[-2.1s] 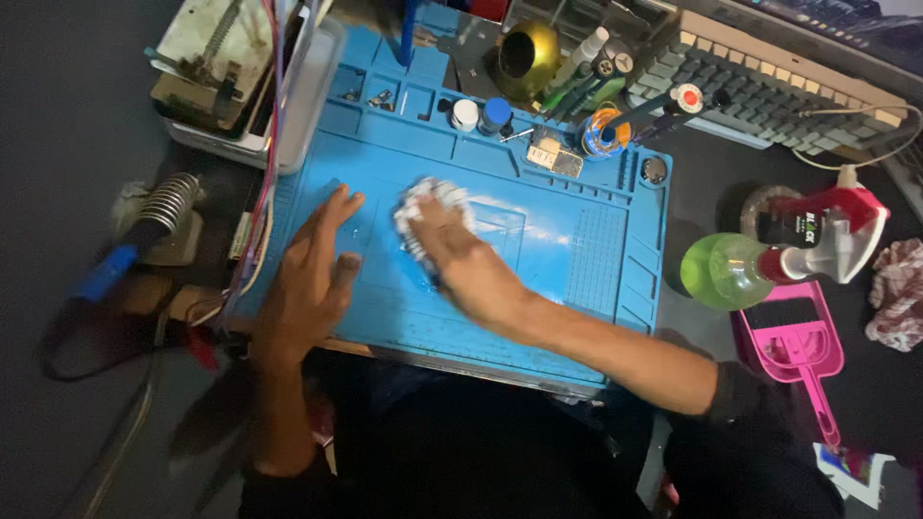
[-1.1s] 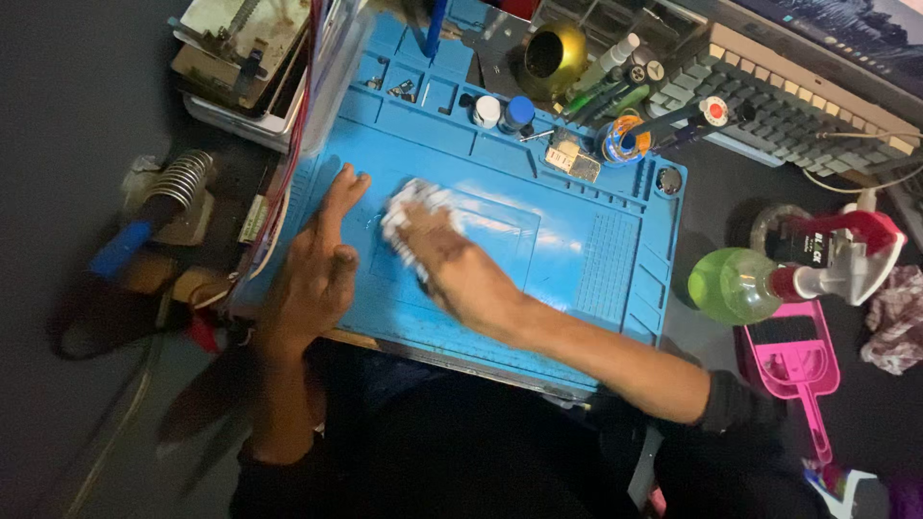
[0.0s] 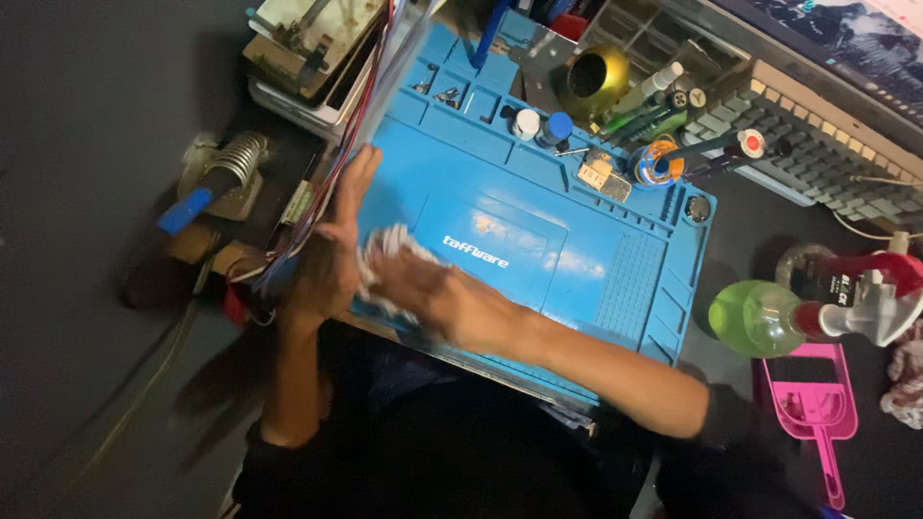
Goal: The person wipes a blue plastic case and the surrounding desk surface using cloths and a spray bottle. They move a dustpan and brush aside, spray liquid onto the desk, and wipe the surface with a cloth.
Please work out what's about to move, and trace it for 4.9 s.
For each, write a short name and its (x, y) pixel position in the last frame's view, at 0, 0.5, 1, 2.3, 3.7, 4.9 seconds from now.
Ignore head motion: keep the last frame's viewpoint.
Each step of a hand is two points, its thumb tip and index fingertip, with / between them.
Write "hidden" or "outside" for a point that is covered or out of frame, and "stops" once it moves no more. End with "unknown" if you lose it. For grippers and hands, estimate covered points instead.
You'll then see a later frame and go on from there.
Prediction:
white checkered cloth: (387, 264) (521, 163) (396, 165) (581, 197) (557, 172) (383, 241)
left hand: (318, 232)/(360, 142) (323, 245)/(361, 150) (311, 238)/(355, 148) (337, 231)/(366, 146) (341, 238)/(363, 148) (338, 274)/(349, 163)
right hand: (431, 302)/(380, 280) (537, 188)/(520, 152) (437, 190)/(382, 174) (552, 218)/(566, 194) (542, 220)/(550, 172) (424, 304)/(370, 277)

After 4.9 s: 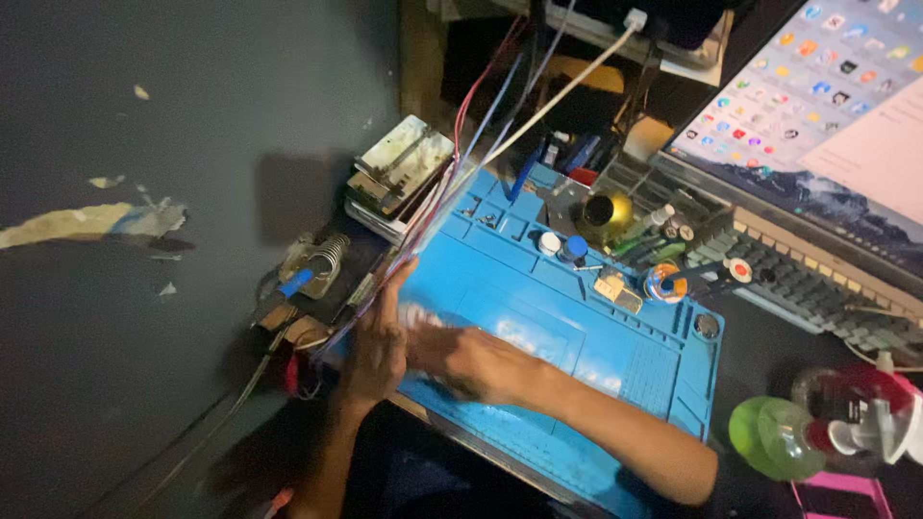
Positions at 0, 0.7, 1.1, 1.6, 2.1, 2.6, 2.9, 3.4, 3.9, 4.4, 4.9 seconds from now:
white checkered cloth: (418, 323) (456, 247) (543, 292) (656, 340) (575, 424) (612, 393) (543, 356) (469, 325) (406, 355) (565, 446) (663, 361)
left hand: (394, 327)/(409, 257) (414, 325)/(420, 263) (434, 326)/(428, 265) (516, 366)/(513, 304) (558, 386)/(541, 346) (534, 376)/(529, 332) (433, 404)/(420, 332) (396, 394)/(401, 337) (401, 412)/(385, 314) (430, 397)/(387, 299) (582, 492)/(598, 382)
right hand: (443, 382)/(403, 351) (481, 283)/(461, 251) (561, 339)/(545, 300) (667, 398)/(650, 347) (585, 479)/(557, 440) (639, 467)/(606, 404) (573, 417)/(531, 360) (497, 370)/(455, 331) (415, 404)/(387, 374) (592, 499)/(556, 467) (658, 414)/(652, 360)

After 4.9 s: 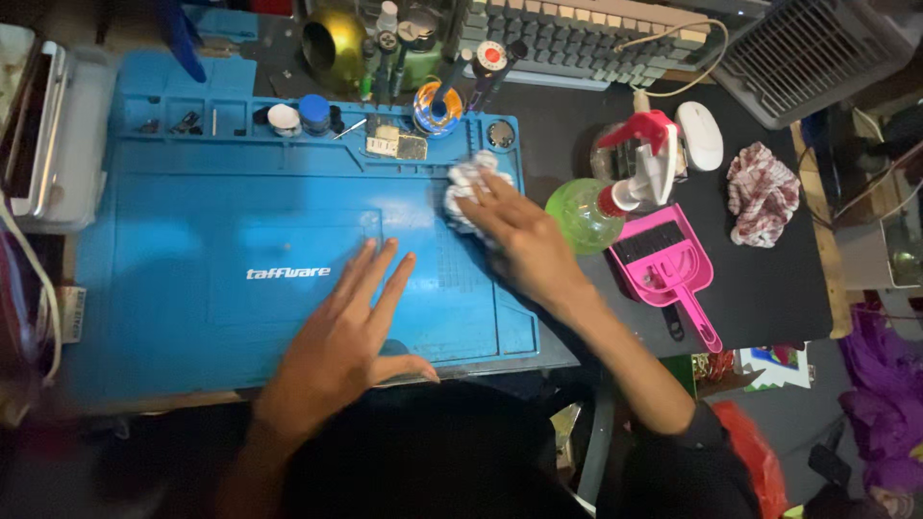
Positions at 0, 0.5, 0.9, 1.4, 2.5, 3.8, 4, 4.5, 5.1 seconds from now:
white checkered cloth: (473, 193) (472, 333) (468, 177) (484, 328) (505, 181) (444, 333) (450, 302) (239, 277) (463, 329)
left hand: (432, 381)/(405, 262) (434, 364)/(403, 265) (438, 356)/(410, 260) (433, 362)/(406, 262) (468, 366)/(441, 265) (374, 404)/(365, 391) (359, 408)/(352, 382) (206, 267)/(175, 252) (237, 268)/(176, 257)
right hand: (491, 249)/(458, 201) (513, 364)/(462, 340) (471, 226)/(447, 188) (521, 351)/(488, 323) (512, 226)/(493, 183) (482, 377)/(443, 371) (507, 320)/(450, 307) (256, 352)/(223, 346) (517, 360)/(465, 359)

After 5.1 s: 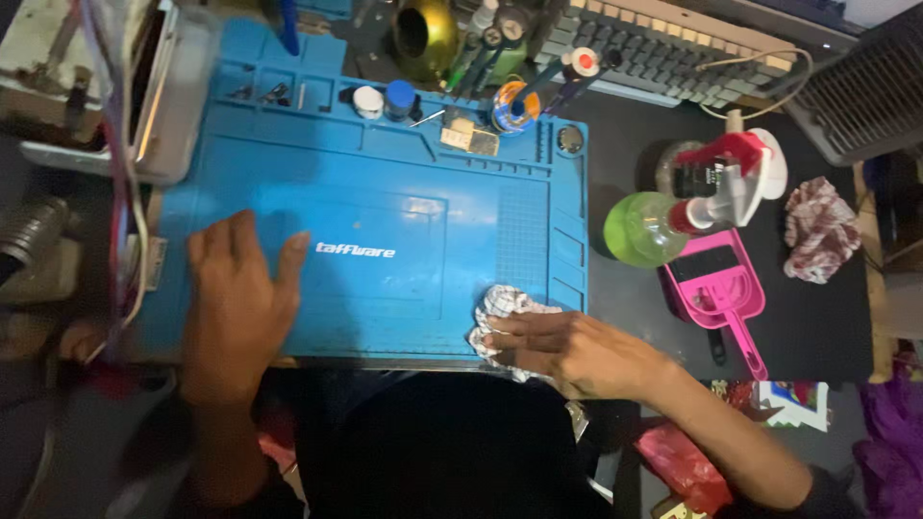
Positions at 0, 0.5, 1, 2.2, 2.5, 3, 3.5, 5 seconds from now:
white checkered cloth: (509, 327) (556, 270) (459, 191) (451, 263) (446, 203) (451, 282) (430, 196) (548, 190)
left hand: (309, 234)/(252, 214) (415, 316)/(390, 260) (421, 306)/(401, 270) (398, 305)/(403, 269) (414, 309)/(407, 274) (408, 313)/(406, 275) (415, 317)/(408, 278) (454, 326)/(401, 277)
right hand: (560, 367)/(507, 357) (597, 240)/(561, 242) (437, 221)/(420, 175) (467, 313)/(433, 284) (452, 244)/(438, 212) (465, 324)/(438, 303) (447, 225)/(436, 187) (530, 233)/(526, 187)

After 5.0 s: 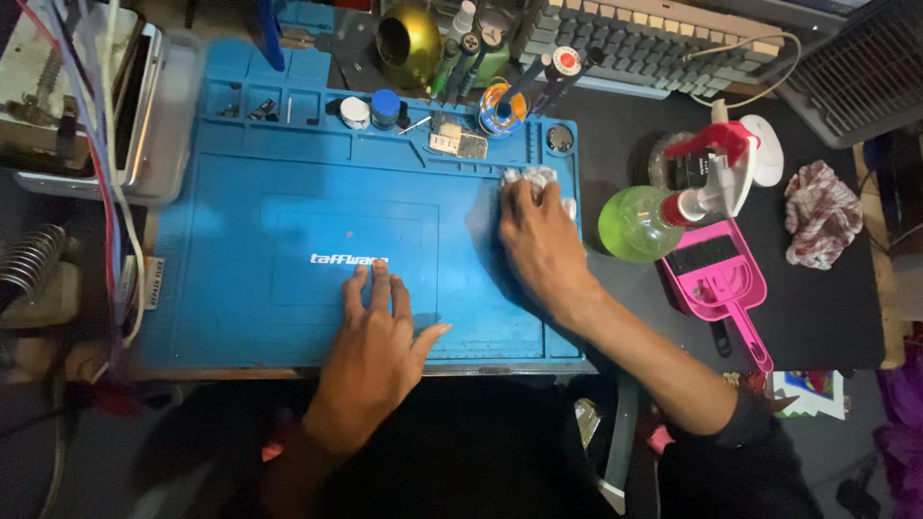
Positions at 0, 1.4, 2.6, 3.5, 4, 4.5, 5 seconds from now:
white checkered cloth: (534, 189) (341, 164) (323, 179) (280, 183) (245, 282) (247, 232) (367, 285)
left hand: (447, 329)/(393, 283) (447, 336)/(392, 282) (447, 340)/(394, 288) (454, 340)/(402, 284) (422, 362)/(380, 294) (207, 327)/(209, 287) (265, 324)/(206, 290)
right hand: (519, 233)/(512, 187) (350, 215)/(319, 186) (325, 235)/(297, 210) (288, 243)/(245, 225) (289, 300)/(235, 320) (290, 295)/(227, 271) (406, 329)/(357, 314)

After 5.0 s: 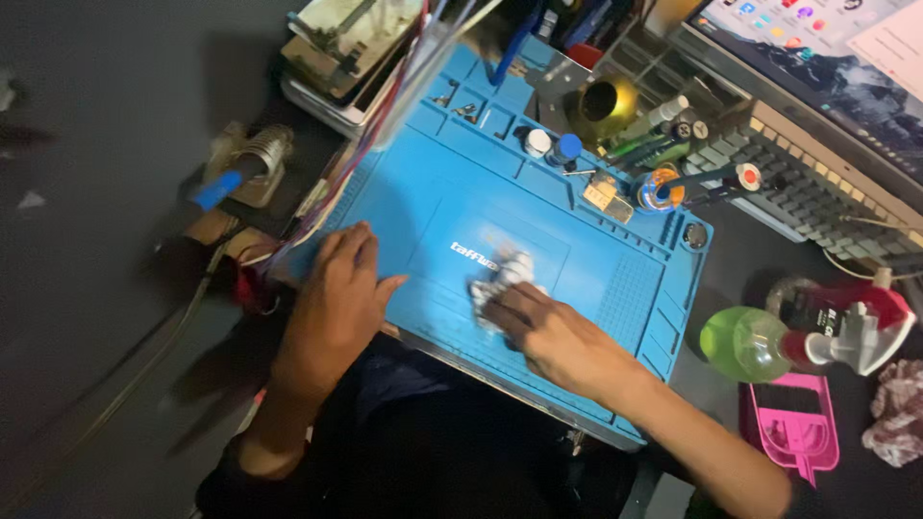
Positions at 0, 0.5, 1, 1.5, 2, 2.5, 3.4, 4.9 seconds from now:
white checkered cloth: (502, 288) (455, 262) (561, 331) (617, 366) (645, 385) (657, 385) (773, 470) (631, 430)
pink dustpan with brush: (793, 422) (793, 422) (793, 422) (793, 422) (793, 422) (777, 447) (861, 476) (873, 454)
left hand: (404, 282)/(372, 234) (407, 275)/(380, 233) (426, 291)/(367, 232) (547, 326)/(544, 256) (644, 364)/(650, 344) (654, 370)/(669, 322) (778, 491)/(800, 456) (614, 444)/(634, 377)
right hand: (517, 341)/(484, 309) (466, 310)/(441, 283) (585, 389)/(542, 350) (630, 359)/(623, 338) (676, 403)/(703, 374) (792, 503)/(855, 502) outside (650, 473)/(631, 436)

